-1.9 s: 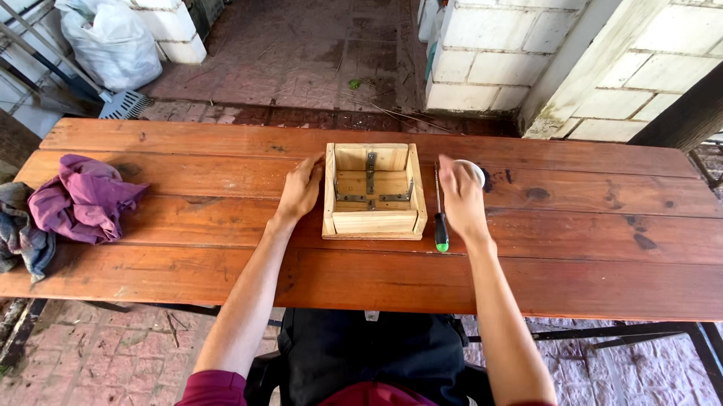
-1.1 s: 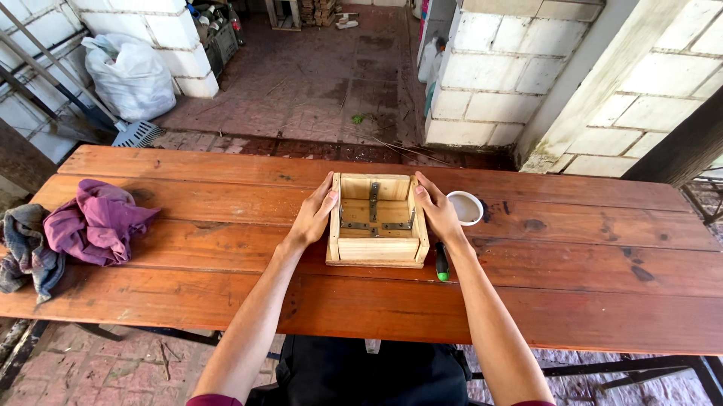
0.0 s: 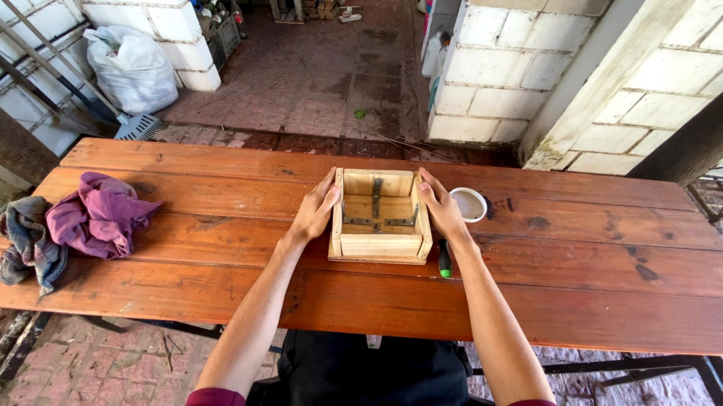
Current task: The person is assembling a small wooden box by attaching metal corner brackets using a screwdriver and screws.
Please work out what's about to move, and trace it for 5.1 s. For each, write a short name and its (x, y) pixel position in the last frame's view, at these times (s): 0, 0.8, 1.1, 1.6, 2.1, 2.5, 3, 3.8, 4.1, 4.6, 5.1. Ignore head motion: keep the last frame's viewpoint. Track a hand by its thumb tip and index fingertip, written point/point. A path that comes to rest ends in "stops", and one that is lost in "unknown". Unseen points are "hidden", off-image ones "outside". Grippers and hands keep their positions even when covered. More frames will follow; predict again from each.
green and black screwdriver: (443, 253) (443, 253) (436, 221) (398, 155) (381, 165) (386, 169) (388, 168) (383, 176) (379, 172) (381, 167) (378, 166)
left hand: (335, 185)/(336, 168) (333, 187)/(334, 169) (332, 187)/(333, 169) (333, 186)/(331, 166) (384, 196)/(390, 178) (387, 197)/(388, 193) (387, 193)/(389, 194) (387, 200)/(385, 198) (385, 201)/(377, 199) (386, 197)/(383, 196) (386, 196)/(384, 192)
right hand: (421, 181)/(418, 166) (433, 260)/(452, 245) (452, 237)/(460, 229) (446, 142)/(464, 113) (393, 150)/(400, 120) (381, 156)/(388, 129) (380, 153)/(391, 129) (382, 139)/(381, 149) (380, 131)/(376, 145) (380, 131)/(377, 135) (375, 128)/(378, 132)

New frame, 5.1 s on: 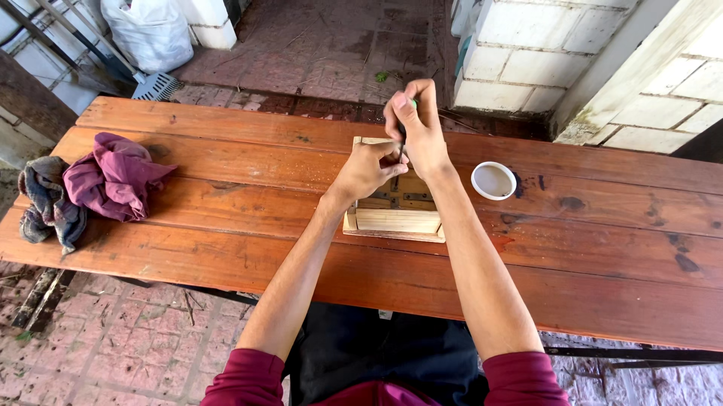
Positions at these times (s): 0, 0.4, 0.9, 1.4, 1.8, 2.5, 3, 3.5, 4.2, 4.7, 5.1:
green and black screwdriver: (403, 139) (406, 132) (407, 132) (407, 131) (392, 162) (502, 137) (539, 184) (556, 187) (608, 196) stops
left hand: (407, 168)/(405, 164) (409, 161)/(410, 160) (405, 165)/(394, 164) (395, 163)/(393, 167) (392, 175)/(393, 169) (335, 133)/(345, 122) (350, 141)/(360, 131) (356, 145)/(361, 132) stops
right hand: (400, 93)/(402, 98) (427, 85)/(398, 92) (383, 149)/(391, 135) (394, 149)/(394, 134) (397, 159)/(395, 154) (506, 136)/(510, 131) (529, 185)/(536, 182) (491, 175)/(496, 164) (397, 180)/(397, 185) (441, 170)/(439, 163) (511, 176)/(511, 171)

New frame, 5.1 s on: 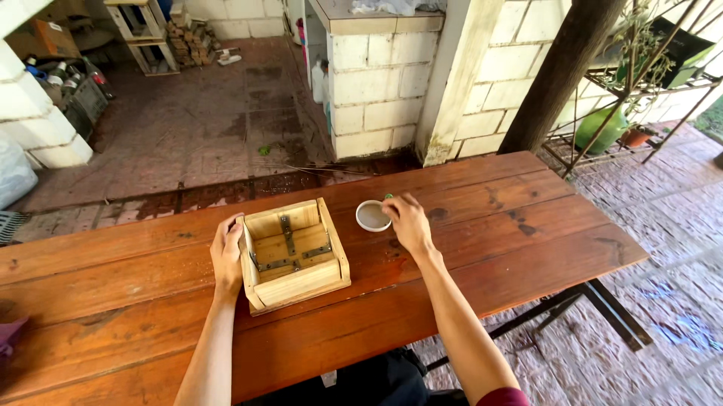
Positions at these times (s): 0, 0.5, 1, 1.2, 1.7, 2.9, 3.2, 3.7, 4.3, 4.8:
green and black screwdriver: (390, 198) (390, 198) (367, 218) (355, 221) (264, 194) (138, 240) (146, 238) (155, 235) (164, 232) (192, 216)
right hand: (383, 208)/(382, 204) (369, 219)/(370, 216) (390, 214)/(401, 204) (398, 213)/(405, 201) (352, 161)/(336, 154) (289, 176)/(281, 188) (293, 171)/(283, 183) (297, 166)/(287, 177) (278, 158)/(270, 180) (280, 144)/(275, 158)

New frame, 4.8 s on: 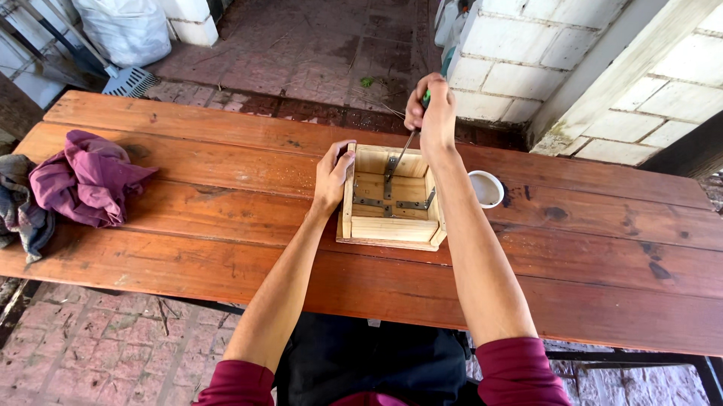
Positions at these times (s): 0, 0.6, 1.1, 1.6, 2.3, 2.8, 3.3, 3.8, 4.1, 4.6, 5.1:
green and black screwdriver: (412, 135) (408, 135) (411, 137) (393, 134) (395, 131) (399, 138) (403, 140) (406, 141) (411, 144) (417, 146) (418, 143)
right hand: (431, 78)/(420, 93) (433, 76)/(420, 87) (425, 81)/(419, 102) (403, 74)/(389, 85) (414, 70)/(387, 93) (423, 81)/(390, 103) (426, 85)/(395, 106) (424, 88)/(409, 99) (425, 92)/(416, 106) (445, 96)/(427, 116) (454, 90)/(421, 114)

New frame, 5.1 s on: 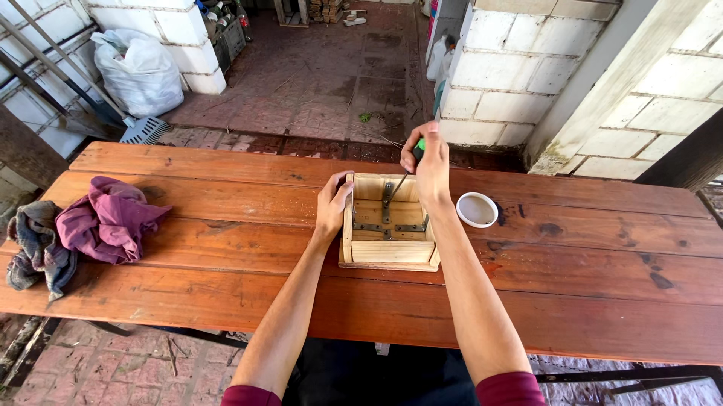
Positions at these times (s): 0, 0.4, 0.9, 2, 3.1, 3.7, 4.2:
green and black screwdriver: (409, 169) (411, 176) (541, 219) (514, 247) stops
right hand: (436, 120)/(410, 143) (405, 173)/(421, 175) (537, 247)/(549, 240) (378, 211)/(391, 220) (388, 202)/(384, 208) (389, 203)/(382, 210) (385, 205)/(377, 206)

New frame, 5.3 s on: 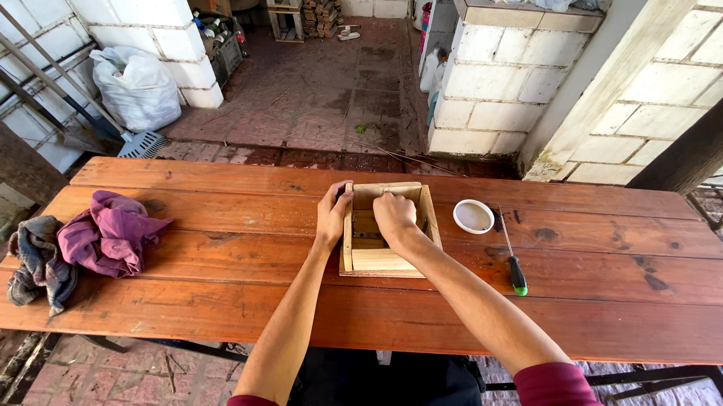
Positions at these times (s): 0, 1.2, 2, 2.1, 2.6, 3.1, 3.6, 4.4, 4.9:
green and black screwdriver: (509, 250) (509, 250) (509, 250) (509, 250) (509, 250) (509, 250) (518, 215) (434, 201) (426, 197)
small metal screw: hidden hidden (477, 212) (475, 218) (465, 219) hidden hidden hidden hidden
right hand: (390, 212)/(386, 219) (384, 210)/(374, 209) (478, 215)/(479, 209) (475, 218)/(476, 212) (497, 220)/(505, 218) (513, 230)/(525, 222) (543, 207)/(525, 211) (467, 226)/(477, 205) (442, 190)/(462, 172)

